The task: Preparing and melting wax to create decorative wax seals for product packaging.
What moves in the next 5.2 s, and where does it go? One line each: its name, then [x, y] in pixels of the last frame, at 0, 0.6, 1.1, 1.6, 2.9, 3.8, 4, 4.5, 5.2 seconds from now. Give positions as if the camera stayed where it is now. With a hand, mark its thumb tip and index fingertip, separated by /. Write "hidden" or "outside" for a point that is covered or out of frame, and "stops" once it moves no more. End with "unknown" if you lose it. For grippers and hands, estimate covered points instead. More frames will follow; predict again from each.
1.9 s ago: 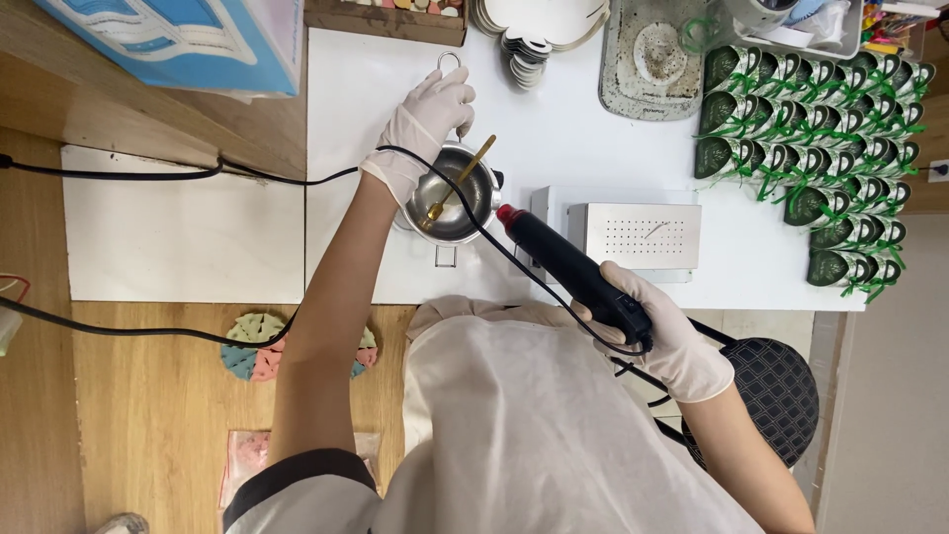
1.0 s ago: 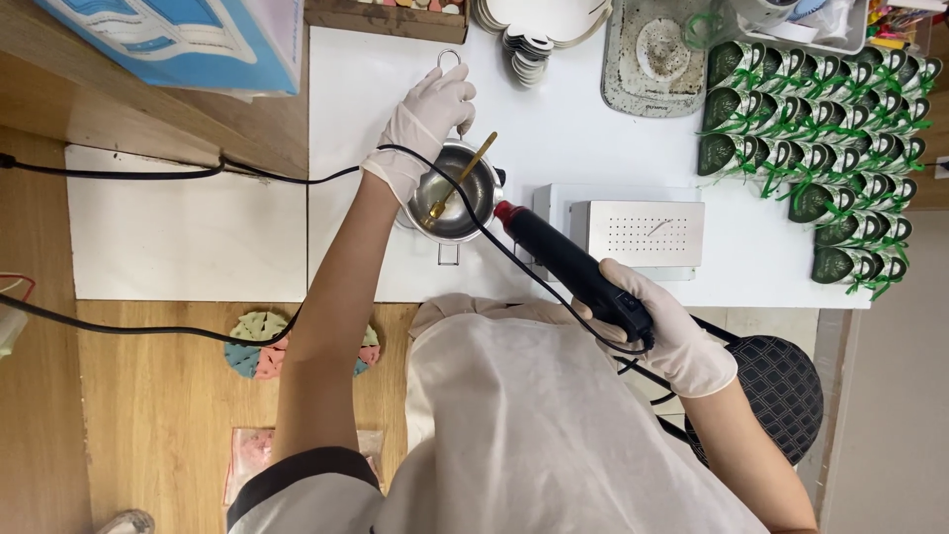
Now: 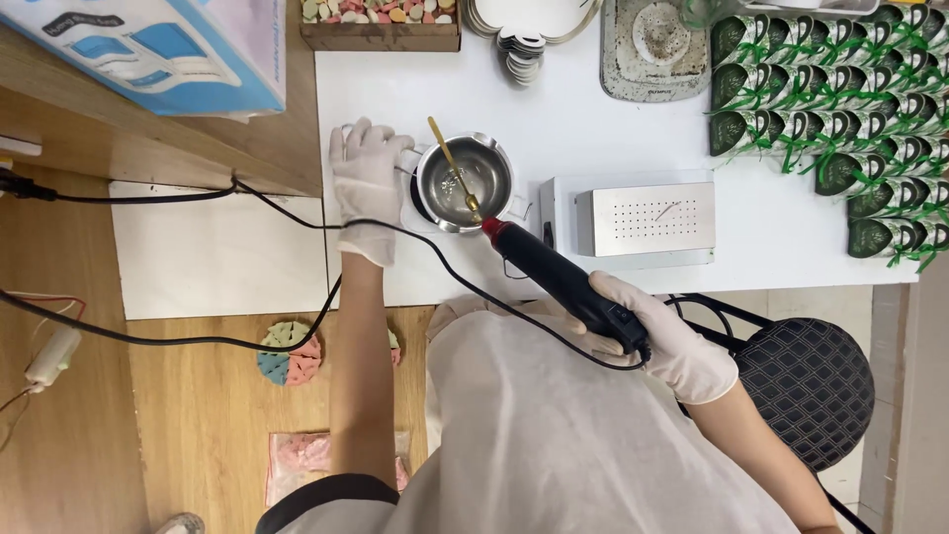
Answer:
black heat gun with red nozzle: [566, 285] [542, 304] [539, 308] [537, 305] [534, 294] [517, 316] stops
steel melting pot with wire handle: [464, 182] [439, 185] [443, 183] [443, 183] [445, 174] [448, 180] stops
gold stirring spoon: [454, 168] [454, 168] [454, 168] [443, 216] [455, 176] stops
left hand: [395, 159]/[408, 144] [453, 262]/[445, 259] [442, 274]/[438, 261] [416, 244]/[419, 231] [460, 276]/[459, 259] [492, 281]/[488, 261] [489, 252]/[512, 249] [530, 258]/[524, 243] [520, 251]/[527, 240]
right hand: [602, 276]/[580, 319] [569, 303]/[550, 325] [566, 303]/[539, 321] [561, 302]/[540, 329] [562, 293]/[547, 336] [547, 316]/[524, 336] [534, 319]/[510, 316] [534, 322]/[508, 320] [540, 314]/[513, 328]

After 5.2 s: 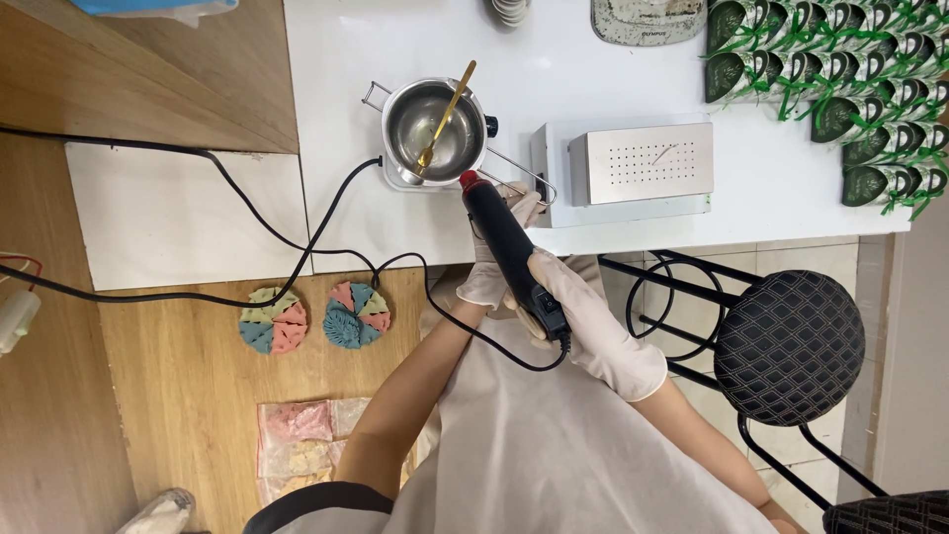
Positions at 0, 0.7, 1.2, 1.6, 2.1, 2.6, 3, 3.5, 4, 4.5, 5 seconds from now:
black heat gun with red nozzle: [513, 255] [494, 261] [490, 266] [496, 269] [489, 273] [482, 272] [477, 271] [471, 278] [471, 272] [476, 268] [491, 277]
left hand: [517, 201]/[524, 190] [534, 203]/[530, 188] [546, 177]/[543, 171] [551, 168]/[549, 162] [555, 157]/[551, 151] stops
right hand: [540, 257]/[511, 274] [520, 266]/[495, 282] [512, 271]/[484, 280] [518, 279]/[493, 275] [507, 281]/[485, 283] [501, 282]/[488, 273] [497, 280]/[480, 286] [491, 283]/[473, 294] [496, 277]/[475, 302] [500, 276]/[479, 302] [516, 285]/[490, 291]

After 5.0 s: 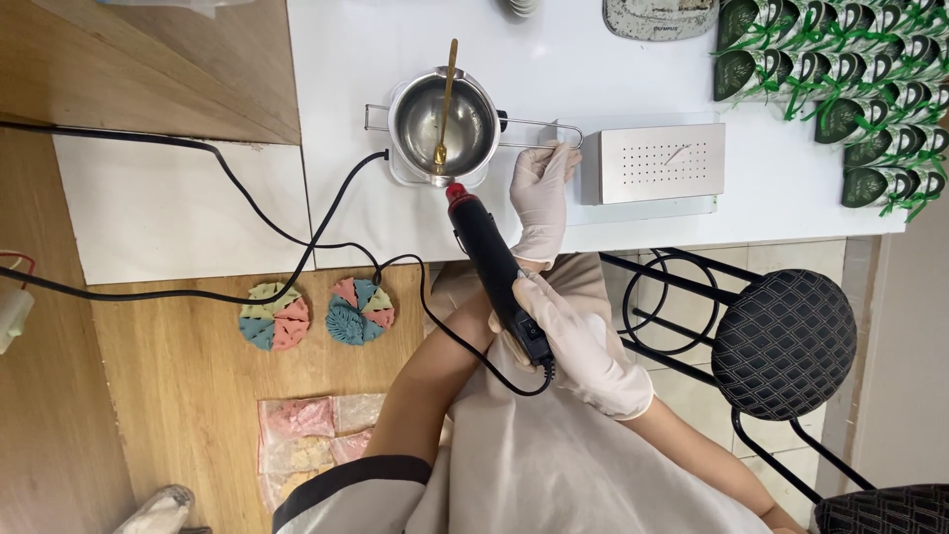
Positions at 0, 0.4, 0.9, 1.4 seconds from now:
black heat gun with red nozzle: [498, 274] [511, 267] [581, 241] [606, 224]
left hand: [564, 148]/[558, 146] [561, 149]/[554, 145] [552, 176]/[545, 163] [514, 206]/[509, 199]
right hand: [524, 284]/[496, 288] [537, 273]/[506, 279] [613, 237]/[577, 255] [640, 227]/[618, 252]

